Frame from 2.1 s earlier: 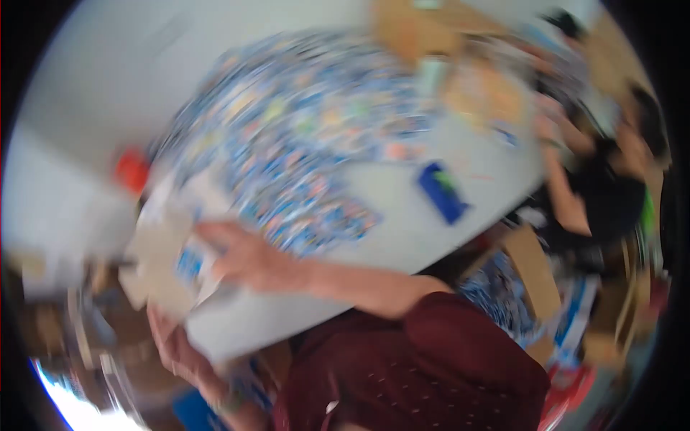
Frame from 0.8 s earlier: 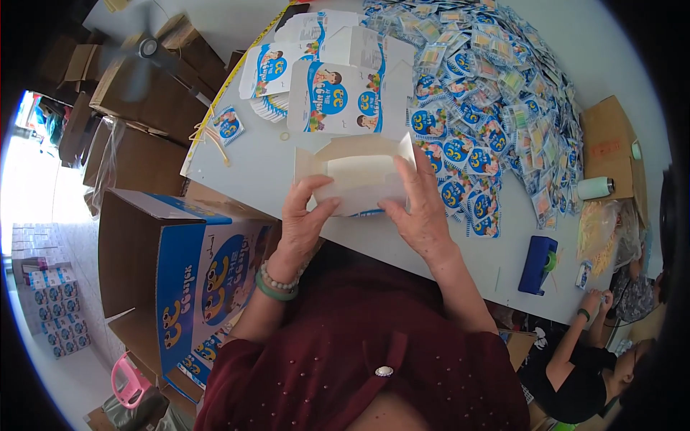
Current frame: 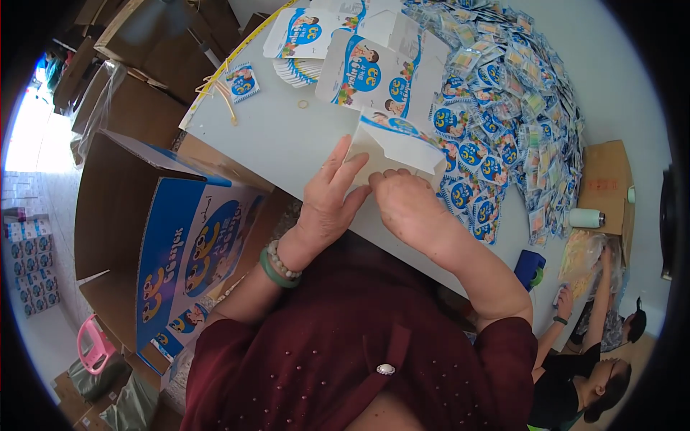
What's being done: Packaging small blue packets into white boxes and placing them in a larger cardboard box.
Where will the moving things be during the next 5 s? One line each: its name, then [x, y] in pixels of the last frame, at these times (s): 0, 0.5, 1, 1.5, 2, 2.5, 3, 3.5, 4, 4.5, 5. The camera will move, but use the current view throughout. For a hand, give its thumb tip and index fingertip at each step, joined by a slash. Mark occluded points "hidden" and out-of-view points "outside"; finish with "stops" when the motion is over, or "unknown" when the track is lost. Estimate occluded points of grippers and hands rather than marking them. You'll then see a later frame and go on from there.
white and blue display box: [395, 159] [398, 176] [383, 198] [386, 204] [392, 195] [407, 180] [393, 171] [392, 179] [381, 178] [380, 182] [389, 200]
left hand: [363, 190]/[365, 157] [367, 178]/[373, 145] [361, 197]/[348, 164] [367, 247]/[368, 216] [359, 226]/[363, 211] [362, 224]/[372, 209] [339, 184]/[344, 163] [361, 150]/[364, 131] [368, 155]/[357, 138] [374, 157]/[362, 141] [374, 162]/[366, 156]
right hand: [388, 198]/[384, 193] [405, 188]/[393, 177] [380, 218]/[377, 220] [372, 226]/[376, 217] [399, 244]/[392, 225] [465, 188]/[462, 171] [416, 174]/[425, 151] [421, 192]/[415, 166] [402, 178]/[406, 142] [392, 173]/[395, 157] [401, 182]/[392, 166]

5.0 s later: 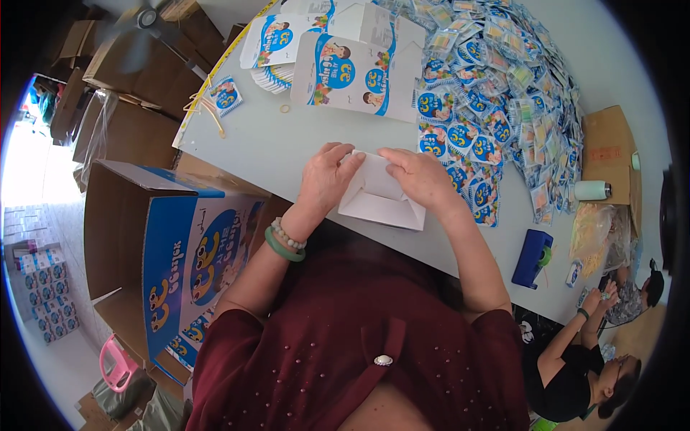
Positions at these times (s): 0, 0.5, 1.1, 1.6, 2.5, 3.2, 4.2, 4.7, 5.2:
white and blue display box: [379, 192] [379, 201] [374, 211] [346, 183] [379, 182] [376, 176] [374, 162] [375, 164] [374, 169]
left hand: [359, 156]/[351, 151] [365, 161]/[357, 152] [353, 173]/[352, 161] [290, 197]/[293, 193] [331, 223]/[335, 222] [334, 219]/[336, 214] [355, 186]/[360, 183] [367, 177]/[368, 175] [366, 173]/[365, 173]
right hand: [389, 173]/[379, 157] [400, 189]/[395, 183] [427, 196]/[418, 190] [368, 232]/[359, 230] [403, 230]/[397, 217] [388, 185]/[383, 181] [378, 176]/[368, 172] [384, 179]/[379, 170] [390, 185]/[382, 185]

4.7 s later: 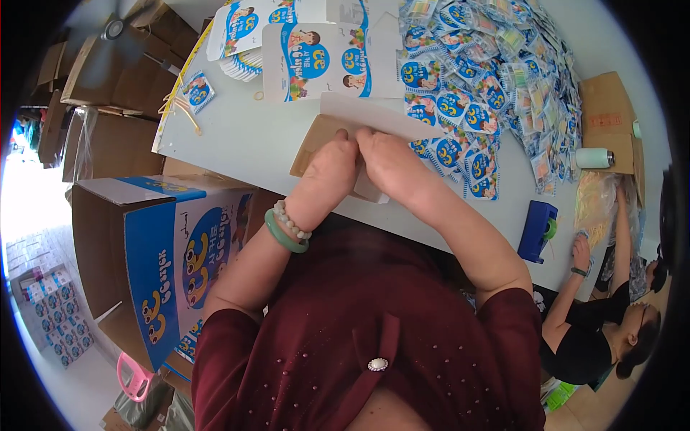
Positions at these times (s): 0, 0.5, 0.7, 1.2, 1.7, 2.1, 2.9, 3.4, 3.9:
white and blue display box: [361, 143] [360, 149] [365, 150] [363, 135] [335, 146] [283, 157] [254, 119] [276, 102] [276, 102]
flat printed box blank: [329, 59] [329, 59] [329, 59] [329, 59] [329, 59] [329, 59] [298, 7] [310, 8] [310, 8]
left hand: [353, 158]/[355, 156] [353, 154]/[351, 153] [351, 152]/[351, 152] [342, 132]/[347, 124] [289, 145]/[278, 121] [246, 162]/[241, 144] [233, 133]/[231, 117] [346, 187]/[342, 187] [408, 126]/[412, 100]
right hand: [371, 158]/[365, 150] [377, 165]/[369, 165] [376, 164]/[362, 162] [382, 163]/[364, 156] [351, 173]/[338, 172] [389, 114]/[401, 75] [307, 39]/[303, 18] [472, 171]/[487, 160] [437, 155]/[454, 146]

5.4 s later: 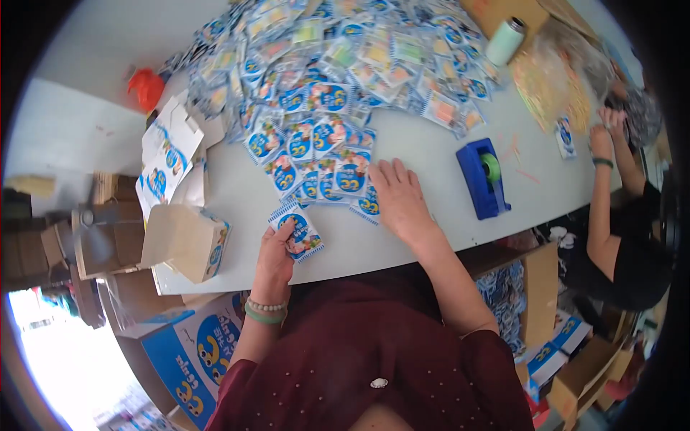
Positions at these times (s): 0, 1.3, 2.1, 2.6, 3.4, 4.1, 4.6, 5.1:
stack of blue packets: [296, 231] [302, 241] [296, 242] [285, 244] [284, 244] [278, 246] [268, 246] [269, 237]
small blue packet: [369, 203] [341, 250] [309, 238] hidden hidden hidden hidden hidden
small blue packet: [282, 175] [282, 175] [282, 175] [282, 175] [282, 175] [282, 175] [290, 166] [269, 228]
left hand: [289, 221]/[294, 216] [299, 230]/[305, 225] [283, 232]/[294, 222] [277, 234]/[281, 225] [274, 234]/[281, 226] [271, 239]/[276, 228] [265, 239]/[262, 232] [242, 233]/[264, 218]
right hand: [387, 187]/[379, 166] [360, 236]/[358, 232] [320, 245]/[318, 227] [341, 180]/[327, 168] [378, 170]/[372, 158] [342, 179]/[329, 175] [298, 170]/[305, 150] [273, 233]/[281, 226]

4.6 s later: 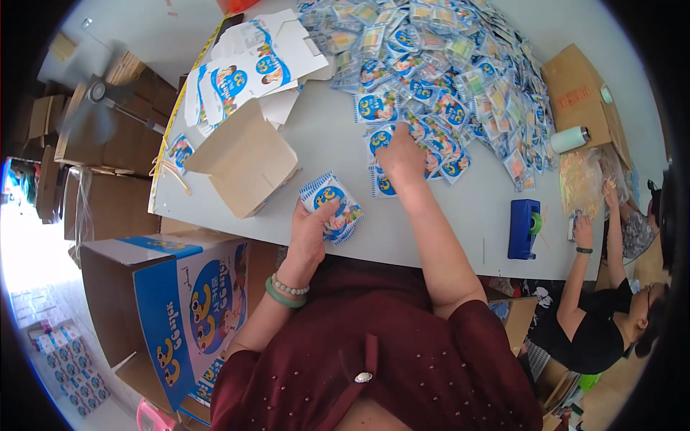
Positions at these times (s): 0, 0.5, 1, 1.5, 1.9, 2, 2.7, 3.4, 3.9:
stack of blue packets: [331, 208] [340, 200] [336, 207] [338, 208] [336, 196] [343, 198] [337, 204] stops
small blue packet: [381, 143] [346, 191] hidden hidden hidden hidden hidden hidden hidden
small blue packet: hidden hidden hidden hidden hidden hidden hidden [439, 179] [470, 186]
left hand: [335, 201]/[328, 191] [316, 183]/[342, 179] [334, 195]/[336, 188] [335, 196]/[338, 189] [340, 191]/[338, 178] [342, 194]/[343, 184] [343, 196]/[344, 188] [338, 197]/[342, 189] [333, 195]/[336, 187]
right hand: [385, 150]/[397, 136] [346, 198]/[354, 194] [399, 189]/[395, 177] [414, 147]/[405, 136] [355, 199]/[356, 187] [347, 201]/[353, 190] [392, 155]/[385, 151] [451, 176]/[442, 173] [474, 188]/[469, 174]

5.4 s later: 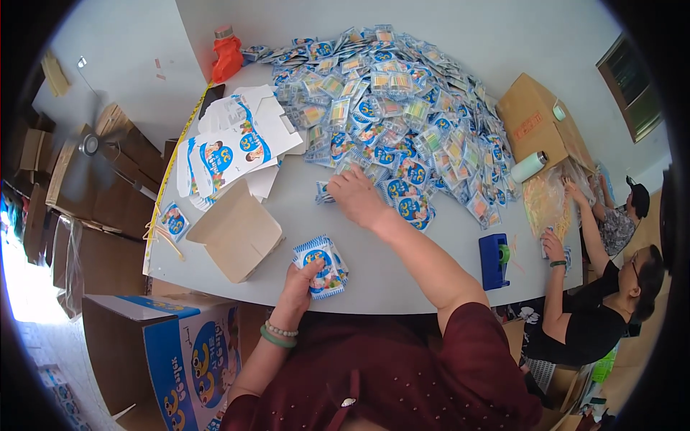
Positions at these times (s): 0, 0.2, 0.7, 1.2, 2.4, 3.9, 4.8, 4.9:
white and blue display box: [237, 232] [237, 232] [237, 232] [237, 232] [245, 239] [224, 232] stops
stack of blue packets: [321, 267] [314, 269] [320, 257] [269, 266] [261, 247] [228, 244] stops
small blue packet: [330, 191] [344, 202] [338, 254] hidden hidden hidden hidden hidden
clear-backed candy packet: hidden [349, 172] [349, 172] [349, 172] [349, 172] [349, 172] [321, 250] [320, 248]
left hand: [320, 261]/[323, 252] [317, 261]/[317, 254] [317, 251]/[317, 245] [269, 264]/[263, 249] [269, 241]/[229, 238] [244, 271]/[243, 251] [324, 241]/[322, 234] [321, 240]/[320, 233]
right hand: [343, 197]/[333, 190] [351, 213]/[352, 190] [337, 258]/[332, 242] [283, 210]/[286, 198] [285, 258]/[286, 238] [406, 230]/[404, 210] [355, 205]/[363, 201] [353, 204]/[362, 201]

